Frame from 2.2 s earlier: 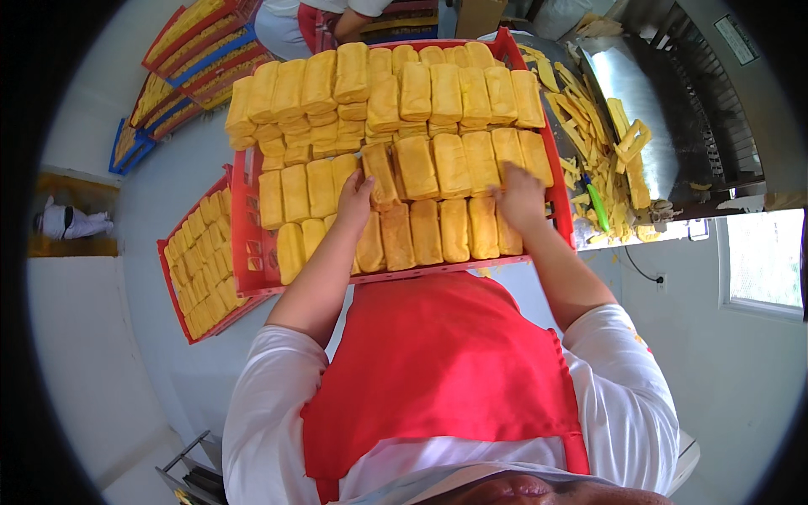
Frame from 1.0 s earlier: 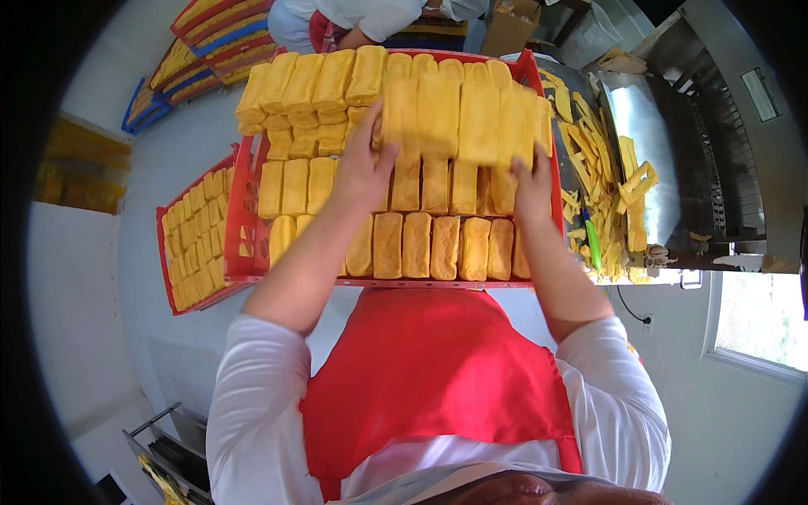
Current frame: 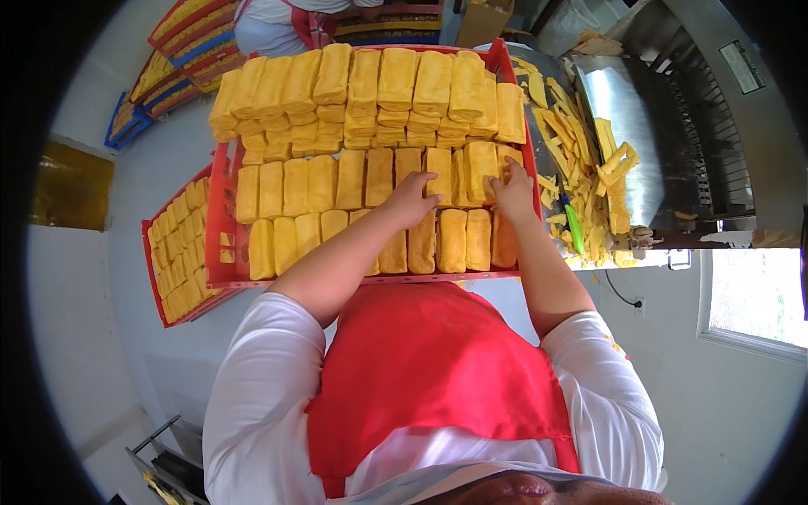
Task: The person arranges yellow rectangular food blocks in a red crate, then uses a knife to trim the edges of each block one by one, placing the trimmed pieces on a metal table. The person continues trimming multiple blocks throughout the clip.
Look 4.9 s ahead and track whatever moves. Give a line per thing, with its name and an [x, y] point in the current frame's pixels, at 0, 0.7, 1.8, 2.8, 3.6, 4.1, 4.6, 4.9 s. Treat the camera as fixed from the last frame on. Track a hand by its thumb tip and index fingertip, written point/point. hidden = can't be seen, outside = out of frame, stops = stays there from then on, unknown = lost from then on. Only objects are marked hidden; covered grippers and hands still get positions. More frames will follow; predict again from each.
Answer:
pair of yellow blocks: [495, 172] [501, 175] [493, 88] [509, 97] stops
knife with green and blue handle: [568, 208] [568, 208] hidden [563, 203] [567, 199] [590, 205] [589, 270] [584, 274]
yellow rectangular block: [261, 249] [261, 249] [261, 249] [266, 246] [251, 247] [492, 230] [565, 250] [565, 264]
left hand: [438, 196]/[432, 175] [469, 196]/[455, 174] [467, 123]/[476, 99] [275, 253]/[253, 227] [260, 245]/[247, 226] [494, 256]/[479, 193] [556, 281]/[566, 224] [557, 296]/[565, 242]
right hand: [491, 181]/[510, 158] [500, 195]/[518, 179] [485, 112]/[514, 93] [555, 216]/[569, 198] [563, 223]/[574, 211] [582, 228]/[578, 211] [589, 286]/[588, 263] [584, 289]/[584, 270]

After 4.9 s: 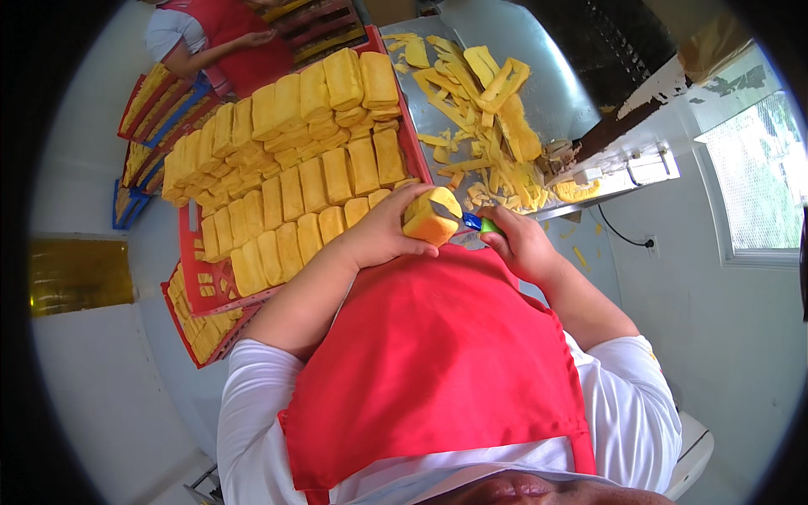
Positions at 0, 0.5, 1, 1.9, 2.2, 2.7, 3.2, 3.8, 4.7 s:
knife with green and blue handle: [471, 221] [501, 206] [474, 172] [505, 193] [501, 197] [464, 184] [445, 201] [439, 190] [469, 206]
yellow rectangular block: [432, 216] [478, 217] [429, 189] [434, 217] [287, 198] [218, 279] stops
yellow rectangular block: [242, 271] [242, 271] [242, 271] [242, 271] [242, 271] [242, 271] [242, 271] [239, 266] [426, 192]
left hand: [437, 255]/[438, 192] [461, 226]/[496, 198] [453, 219]/[433, 165] [442, 251]/[437, 193] [314, 209]/[290, 190] [232, 279]/[213, 273] [228, 279]/[216, 275] [251, 259]/[232, 254] [438, 220]/[417, 169]
right hand: [480, 238]/[480, 216] [509, 187]/[481, 197] [465, 204]/[470, 174] [510, 203]/[505, 206] [505, 202]/[493, 207] [464, 196]/[461, 194] [446, 214]/[446, 208] [439, 205]/[438, 199] [479, 225]/[476, 211]

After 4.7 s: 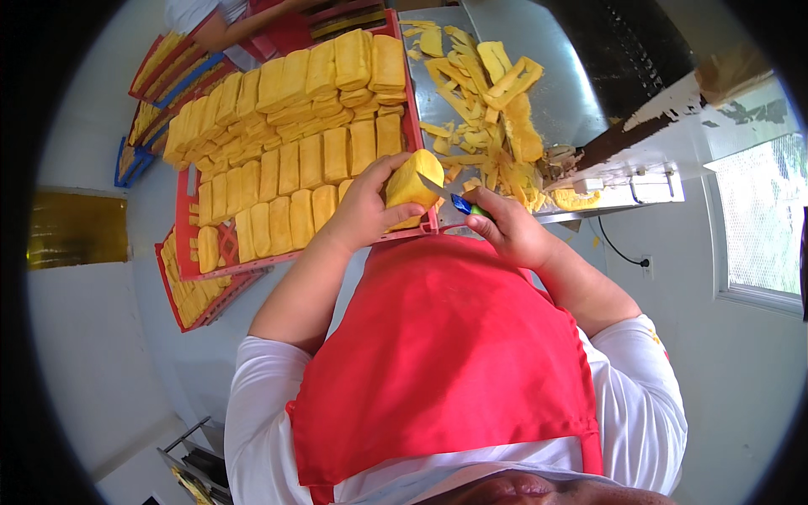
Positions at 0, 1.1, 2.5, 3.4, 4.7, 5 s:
knife with green and blue handle: [460, 202] [517, 181] [481, 184] [462, 188] [481, 209] [503, 228]
yellow rectangular block: [413, 183] [476, 190] [219, 215] [224, 239] stops
yellow rectangular block: [245, 235] [245, 235] [245, 235] [245, 235] [428, 182] [453, 204]
left hand: [425, 212]/[411, 158] [475, 220]/[454, 165] [236, 216]/[211, 213] [234, 240]/[225, 232] [439, 215]/[420, 162] [465, 239]/[452, 181]
right hand: [466, 222]/[466, 208] [506, 207]/[504, 182] [478, 188]/[471, 189] [458, 189]/[452, 188] [494, 224]/[486, 204] [513, 245]/[506, 223]

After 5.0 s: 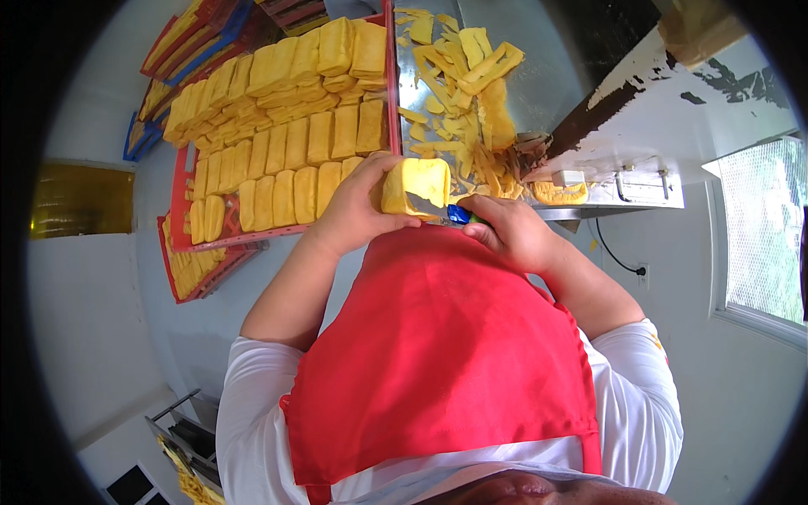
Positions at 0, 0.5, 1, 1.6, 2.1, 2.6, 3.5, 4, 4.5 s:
knife with green and blue handle: [457, 213] [459, 203] [472, 211] [471, 189] [460, 216] [496, 202] [429, 175] [416, 173] [450, 168]
yellow rectangular block: [417, 188] [418, 212] [437, 205] [401, 178] [418, 202] [392, 198] [225, 207] [223, 214] [223, 214]
yellow rectangular block: [247, 206] [247, 206] [247, 206] [247, 206] [247, 206] [247, 206] [247, 206] [247, 205] [291, 172]
left hand: [416, 223]/[406, 163] [424, 230]/[417, 188] [418, 214]/[448, 188] [422, 214]/[399, 153] [423, 238]/[418, 173] [401, 221]/[396, 169] [241, 210]/[222, 193] [257, 206]/[241, 191] [297, 170]/[287, 140]
right hand: [464, 232]/[462, 209] [460, 216]/[468, 208] [470, 176]/[447, 193] [458, 211]/[462, 190] [459, 239]/[466, 215] [489, 209]/[497, 215] [416, 185]/[423, 182] [408, 197]/[422, 167] [444, 183]/[446, 176]

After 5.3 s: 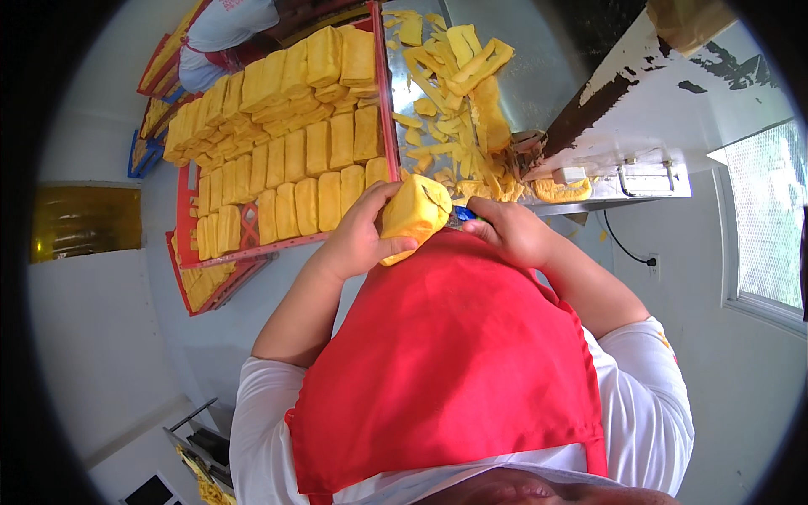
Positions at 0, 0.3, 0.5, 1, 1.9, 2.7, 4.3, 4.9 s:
knife with green and blue handle: [462, 212] [484, 200] [472, 193] [474, 177] [491, 201] [443, 164] [489, 188] [453, 189]
yellow rectangular block: [413, 216] [421, 216] [445, 209] [402, 207] [323, 198] [238, 225] stops
yellow rectangular block: [268, 216] [268, 216] [268, 216] [268, 216] [268, 216] [279, 217] [411, 210] [380, 181]
left hand: [420, 246]/[409, 188] [425, 244]/[421, 193] [425, 220]/[449, 182] [424, 225]/[399, 168] [335, 200]/[321, 172] [273, 216]/[258, 199] [417, 242]/[412, 179] [407, 205]/[377, 159]
right hand: [464, 226]/[472, 219] [483, 202]/[488, 216] [472, 181]/[452, 191] [467, 196]/[467, 190] [486, 207]/[492, 216] [434, 176]/[438, 175] [477, 179]/[473, 193] [433, 214]/[436, 171]

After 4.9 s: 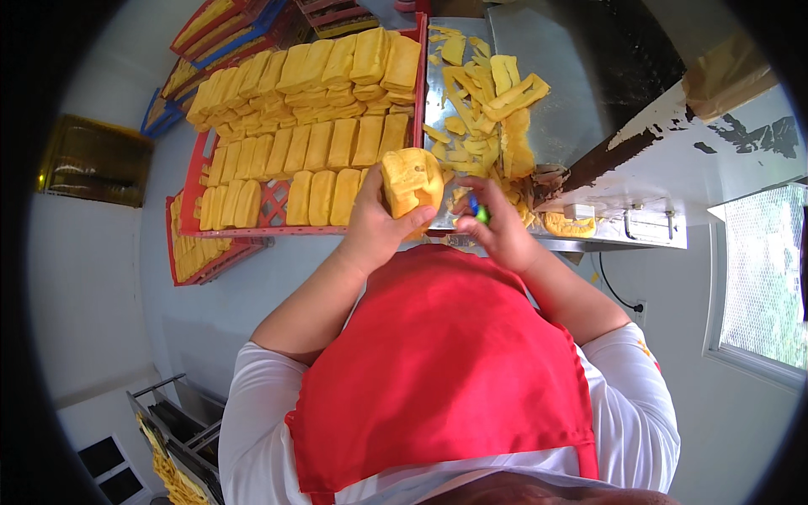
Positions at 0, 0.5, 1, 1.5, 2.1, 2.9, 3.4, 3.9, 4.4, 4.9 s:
knife with green and blue handle: [475, 205] [457, 233] [462, 231] [501, 218] [488, 216] [459, 196] [434, 214] [490, 178] [479, 208] [484, 197]
yellow rectangular block: [412, 184] [422, 208] [422, 234] [381, 203] [268, 194] stops
yellow rectangular block: [299, 198] [299, 198] [299, 198] [299, 198] [299, 198] [304, 186] [395, 211] [457, 182] [416, 193] [428, 241]
left hand: [433, 211]/[410, 163] [426, 240]/[410, 180] [426, 266]/[422, 206] [388, 216]/[371, 170] [274, 212]/[258, 191] [301, 188]/[299, 163] [387, 241]/[391, 181] [432, 199]/[444, 160] [427, 228]/[412, 166] [423, 268]/[422, 208]
right hand: [453, 225]/[461, 185] [457, 251]/[458, 228] [459, 244]/[465, 228] [496, 222]/[498, 236] [481, 216]/[478, 231] [456, 195]/[443, 207] [434, 220]/[445, 211] [474, 191]/[467, 173] [471, 225]/[471, 204] [475, 210]/[484, 209]

